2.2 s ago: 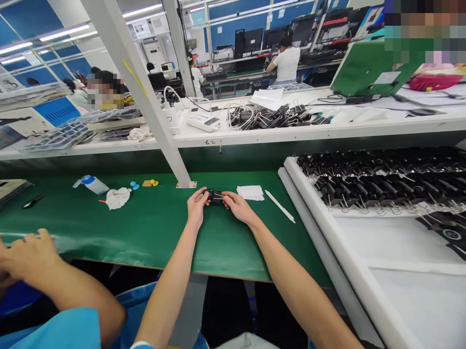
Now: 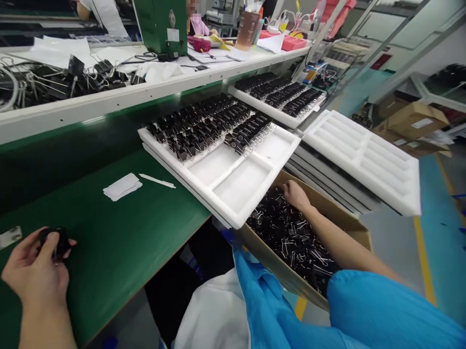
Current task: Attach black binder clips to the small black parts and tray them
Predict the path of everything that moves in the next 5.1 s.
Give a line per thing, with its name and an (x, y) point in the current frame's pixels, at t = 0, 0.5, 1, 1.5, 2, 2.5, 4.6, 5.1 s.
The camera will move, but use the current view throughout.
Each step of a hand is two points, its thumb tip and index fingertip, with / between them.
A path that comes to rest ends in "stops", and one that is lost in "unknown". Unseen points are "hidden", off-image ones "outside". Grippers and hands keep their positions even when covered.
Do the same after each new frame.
small black part with ring mark: (57, 241) (89, 239) (90, 243) (90, 240) (93, 236) (97, 235) hidden hidden
black binder clip: hidden (187, 247) (105, 228) (105, 227) (103, 225) (105, 227) hidden hidden
left hand: (69, 232)/(50, 230) (88, 235)/(86, 228) (93, 242)/(94, 233) (91, 239)/(93, 231) (94, 238)/(93, 228) (98, 237)/(98, 227) unknown
right hand: (281, 188)/(281, 187) (173, 229)/(171, 226) (95, 215)/(109, 216) (102, 220)/(112, 221) (101, 216)/(111, 221) (101, 218)/(107, 217) (262, 199)/(264, 196) unknown

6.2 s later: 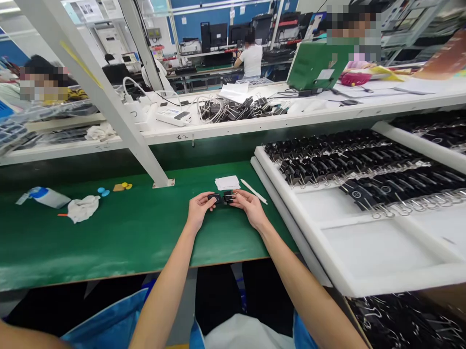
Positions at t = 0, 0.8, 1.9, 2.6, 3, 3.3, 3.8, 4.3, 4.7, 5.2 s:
small black part with ring mark: (214, 198) (219, 201) hidden (215, 199) (219, 201) (221, 204) (223, 212) (225, 220) (224, 221) (243, 231)
black binder clip: (228, 197) (227, 200) hidden (211, 207) (214, 210) (212, 209) (214, 216) (216, 222) (215, 223) (232, 226)
black binder clip: hidden hidden hidden outside outside (249, 231) (239, 215) (236, 221) (234, 223) (255, 235)
right hand: (236, 194)/(232, 192) (235, 196)/(231, 195) (369, 290)/(380, 297) (463, 316)/outside outside (256, 226)/(256, 242) (245, 214)/(243, 214) (244, 218)/(236, 217) (243, 219)/(236, 219) (253, 236)/(255, 230)

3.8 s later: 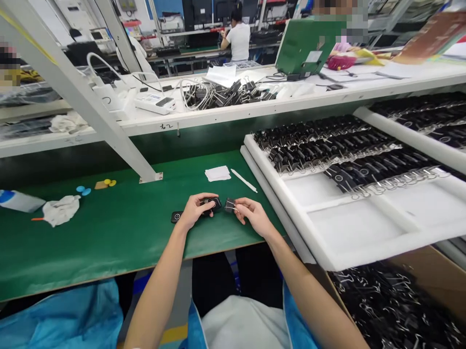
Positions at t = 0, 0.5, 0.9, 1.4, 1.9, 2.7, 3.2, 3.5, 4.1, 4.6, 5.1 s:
small black part with ring mark: (214, 204) (216, 211) (215, 213) (233, 221) (353, 172) (338, 174) (333, 176) stops
black binder clip: (205, 208) (207, 214) (206, 215) (221, 217) (340, 167) (327, 169) stops
black binder clip: (230, 206) (227, 212) (225, 213) (246, 224) (363, 180) (346, 182) (339, 184) stops
small black part with ring mark: (177, 217) (177, 217) (177, 217) (177, 216) (177, 215) (222, 185) (217, 186) (221, 188) (220, 189) (230, 198) (215, 200)
black binder clip: hidden hidden hidden hidden hidden hidden hidden hidden hidden (366, 330) (221, 195)
left hand: (216, 203)/(218, 197) (220, 211)/(222, 204) (221, 212)/(224, 207) (196, 197)/(201, 190) (176, 217)/(174, 208) (224, 189)/(217, 181) (218, 189)/(212, 181) (222, 191)/(216, 183) (222, 192)/(215, 184) (228, 199)/(223, 191) (219, 202)/(215, 196)
right hand: (236, 204)/(233, 204) (235, 208)/(227, 207) (234, 209)/(227, 209) (244, 225)/(246, 219) (353, 182)/(372, 185) (336, 182)/(349, 187) (404, 183)/(401, 184) (379, 245)/(387, 258) (380, 265)/(385, 271) (368, 294)/(360, 297) (227, 183)/(227, 188)

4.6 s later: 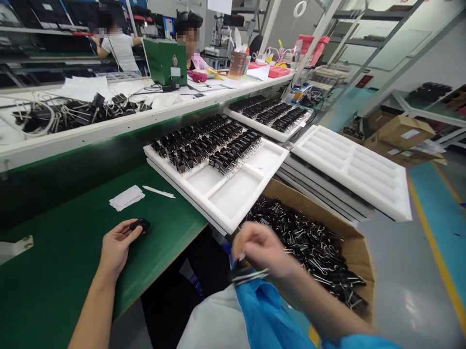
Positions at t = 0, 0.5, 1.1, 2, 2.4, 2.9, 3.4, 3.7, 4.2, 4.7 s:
small black part with ring mark: (141, 226) (122, 238) (123, 241) (118, 238) (109, 238) (121, 231) (130, 233) (129, 233) (135, 235) (138, 237)
black binder clip: (242, 273) (134, 226) (137, 228) (137, 228) (127, 233) (125, 244) (127, 249) stops
left hand: (140, 228)/(136, 220) (129, 238)/(126, 232) (129, 239)/(128, 231) (125, 236)/(120, 231) (118, 238)/(108, 229) (128, 231)/(121, 221) (135, 233)/(128, 225) (134, 234)/(129, 226) (138, 237)/(134, 227) (141, 237)/(139, 229)
right hand: (236, 247)/(238, 251) (131, 212)/(138, 216) (134, 226)/(141, 225) (137, 224)/(141, 224) (149, 256)/(147, 250) (261, 217)/(259, 216) (260, 219)/(262, 216) (263, 220)/(267, 216) (261, 215)/(265, 219) (275, 261)/(258, 263)

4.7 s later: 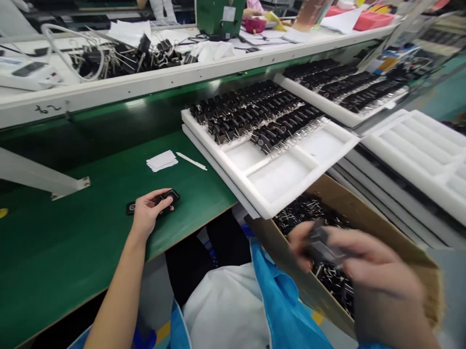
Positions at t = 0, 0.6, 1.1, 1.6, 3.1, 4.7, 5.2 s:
small black part with ring mark: (170, 197) (174, 201) (179, 208) (178, 206) (251, 147) stops
black binder clip: (162, 206) (166, 208) (170, 212) (168, 210) (246, 143) stops
black binder clip: (320, 246) (191, 199) (187, 206) (187, 204) (256, 154) stops
small black part with ring mark: (131, 207) (131, 207) (131, 207) (131, 207) (125, 216) (159, 182) (142, 178)
left hand: (174, 198)/(171, 190) (174, 203)/(175, 195) (178, 208)/(181, 200) (178, 208)/(181, 199) (131, 214)/(127, 209) (163, 183)/(161, 177) (142, 178)/(142, 174)
right hand: (353, 266)/(317, 259) (195, 194)/(190, 198) (190, 201)/(185, 203) (190, 201)/(184, 201) unknown

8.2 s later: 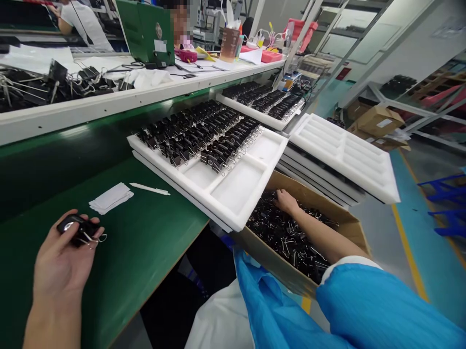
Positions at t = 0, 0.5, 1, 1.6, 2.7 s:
small black part with ring mark: (70, 227) (111, 230) (115, 242) (111, 246) (131, 267)
black binder clip: (87, 233) (106, 250) (106, 258) (99, 261) (114, 268)
black binder clip: hidden hidden hidden (142, 233) (146, 270)
left hand: (83, 222)/(74, 212) (113, 229)/(117, 219) (119, 240)/(125, 226) (112, 248)/(122, 232) (61, 243)/(91, 224)

